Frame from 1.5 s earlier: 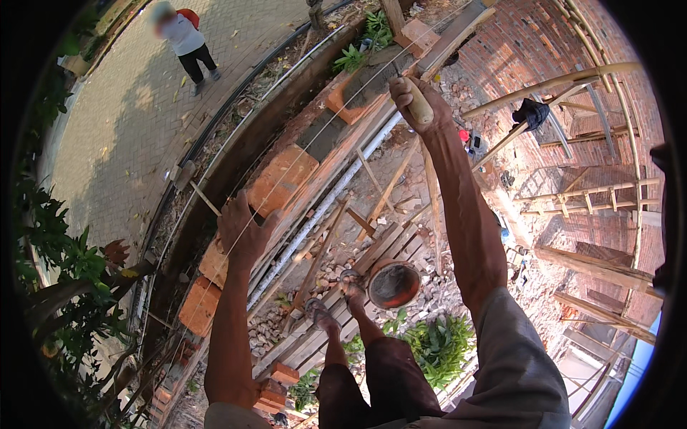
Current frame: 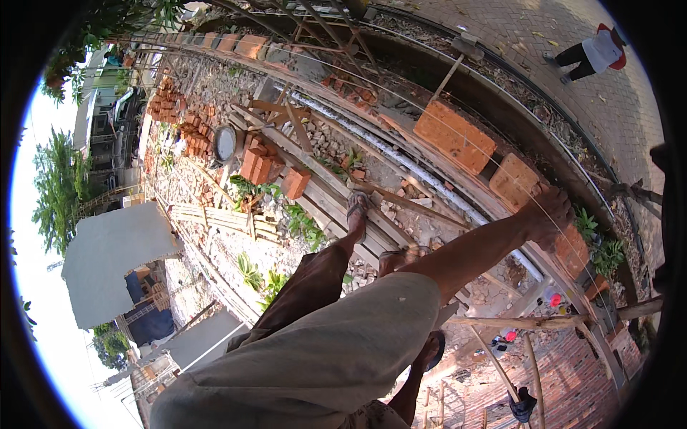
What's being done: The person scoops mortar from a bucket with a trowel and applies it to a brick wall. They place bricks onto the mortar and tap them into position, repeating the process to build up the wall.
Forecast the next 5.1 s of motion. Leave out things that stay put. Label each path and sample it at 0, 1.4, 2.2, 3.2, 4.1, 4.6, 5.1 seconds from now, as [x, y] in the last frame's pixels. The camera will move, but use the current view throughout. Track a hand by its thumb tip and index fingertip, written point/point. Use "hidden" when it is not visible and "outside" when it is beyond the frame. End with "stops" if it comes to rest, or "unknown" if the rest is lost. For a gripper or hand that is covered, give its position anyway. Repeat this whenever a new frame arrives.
steel trowel with wooden handle: [442, 316] [413, 241] [357, 247] [382, 328] [314, 318] [332, 324] [408, 341]
red clay brick: [298, 183] [307, 187] [339, 220] [573, 298] [613, 308] [612, 316] [611, 317]
left hand: [551, 240]/[562, 205] [307, 196]/[302, 191] [333, 219]/[341, 197] [548, 288]/[584, 262] [604, 298]/[619, 287] [598, 311]/[623, 292] [549, 168]/[547, 133]
right hand: [426, 332]/[423, 337] [406, 266]/[414, 266] [356, 278]/[363, 272] [358, 331]/[357, 333] [299, 320]/[294, 319] [308, 325]/[310, 326] [385, 346]/[385, 348]

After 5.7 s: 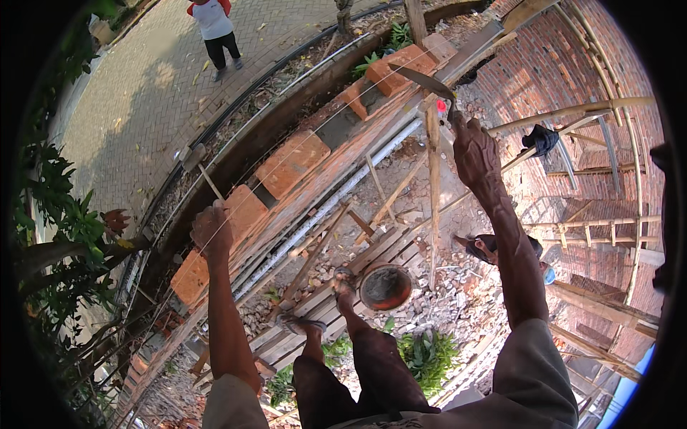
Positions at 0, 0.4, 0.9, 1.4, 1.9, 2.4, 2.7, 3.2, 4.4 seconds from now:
steel trowel with wooden handle: [435, 89] [398, 104] [402, 130] [357, 146] [333, 177] [368, 209] [352, 205] [328, 177] [380, 295]
left hand: [219, 205]/[215, 213] [220, 203]/[218, 215] [222, 203]/[217, 214] [224, 204]/[217, 213] [220, 201]/[217, 216] [225, 196]/[216, 209] [269, 179]/[249, 159] [275, 180]/[257, 168] [236, 164]/[227, 157]
right hand: [462, 139]/[459, 116] [403, 154]/[407, 132] [397, 186]/[409, 163] [374, 166]/[379, 169] [351, 219]/[349, 209] [357, 245]/[363, 241] [341, 246]/[352, 238] [332, 239]/[343, 210] [369, 308]/[371, 309]

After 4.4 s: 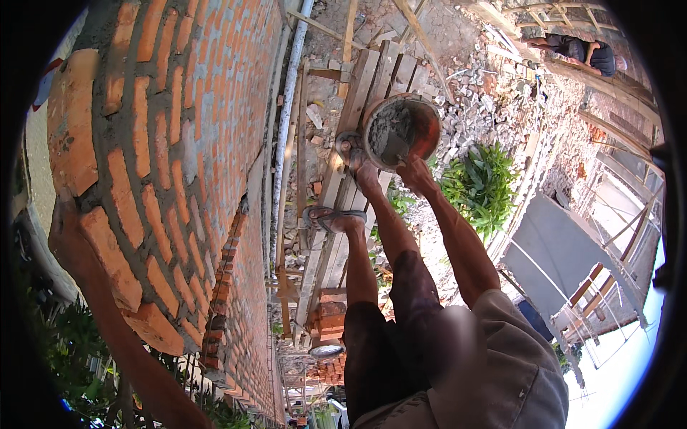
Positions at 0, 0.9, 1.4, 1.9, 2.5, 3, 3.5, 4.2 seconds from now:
steel trowel with wooden handle: [401, 145] [407, 138] [387, 148] [391, 145] [389, 150] [386, 155] [409, 140] [390, 137]
left hand: [66, 193]/[68, 188] [63, 203]/[69, 196] [58, 209]/[64, 200] [57, 210]/[65, 201] [58, 211]/[66, 201] [58, 215]/[64, 212] [59, 211]/[67, 203] [58, 206]/[67, 200]
right hand: [398, 170]/[401, 170] [415, 155]/[418, 158] [397, 156]/[396, 162] [407, 159]/[395, 167] [394, 167]/[398, 167] [405, 165]/[391, 176] [420, 153]/[423, 148] [401, 154]/[404, 143]

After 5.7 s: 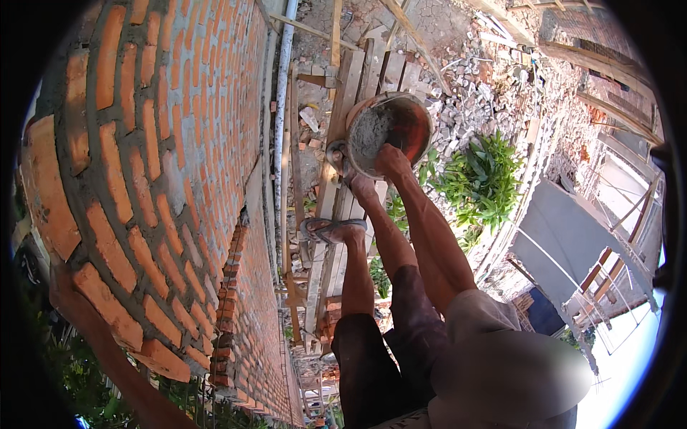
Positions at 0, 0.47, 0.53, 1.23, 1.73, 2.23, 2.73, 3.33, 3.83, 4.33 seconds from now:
steel trowel with wooden handle: [393, 137] [394, 138] [390, 149] [377, 153] [379, 156] [372, 151] [368, 151] [365, 143] [413, 146] [389, 139]
right hand: [388, 161]/[388, 156] [390, 157]/[399, 156] [389, 158]/[399, 161] [389, 150]/[390, 160] [395, 152]/[399, 159] [394, 145]/[392, 158] [373, 152]/[374, 160] [371, 155]/[372, 162] [428, 180]/[433, 173] [407, 162]/[411, 154]

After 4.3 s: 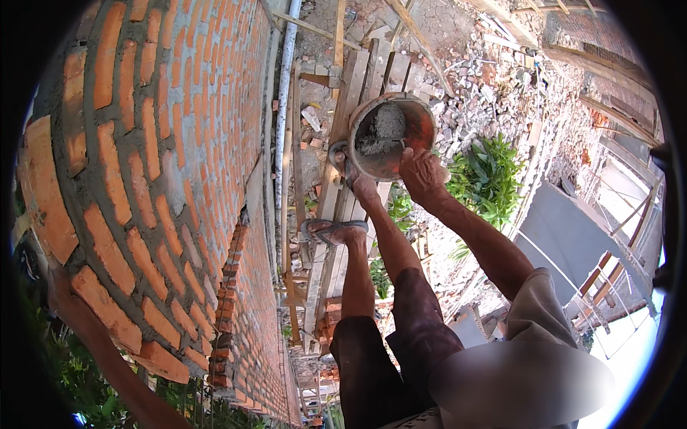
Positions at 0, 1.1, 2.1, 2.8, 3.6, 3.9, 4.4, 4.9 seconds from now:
steel trowel with wooden handle: [393, 145] [407, 137] [390, 149] [373, 163] [385, 146] [378, 150] [382, 142] [375, 142]
right hand: [410, 169]/[414, 160] [399, 159]/[401, 160] [394, 170]/[400, 171] [389, 157]/[378, 167] [404, 169]/[405, 167] [385, 169]/[389, 167] [392, 150]/[386, 163] [378, 149]/[384, 148]

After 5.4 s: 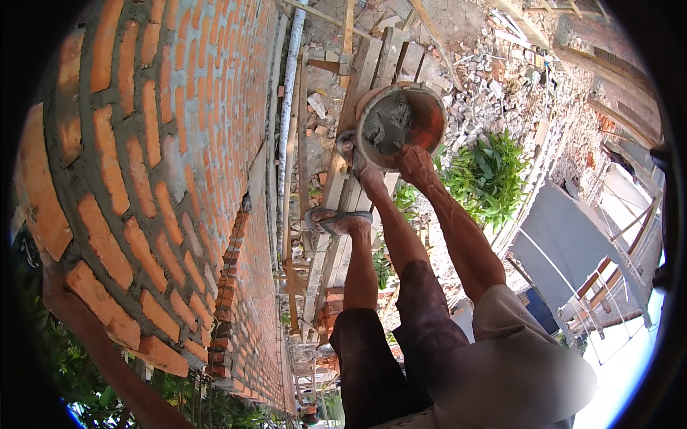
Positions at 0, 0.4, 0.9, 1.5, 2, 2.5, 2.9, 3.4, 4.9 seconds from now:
steel trowel with wooden handle: [391, 139] [389, 158] [419, 138] [397, 150] [385, 70] hidden hidden hidden hidden
left hand: [48, 261]/[58, 253] [47, 260]/[55, 245] [51, 258]/[60, 247] [56, 252]/[65, 240] [90, 227]/[82, 224] [90, 220]/[79, 214] [95, 220]/[88, 219] stops
right hand: [400, 155]/[407, 158] [407, 159]/[409, 176] [437, 159]/[439, 158] [408, 169]/[413, 169] [403, 129]/[415, 133] unknown

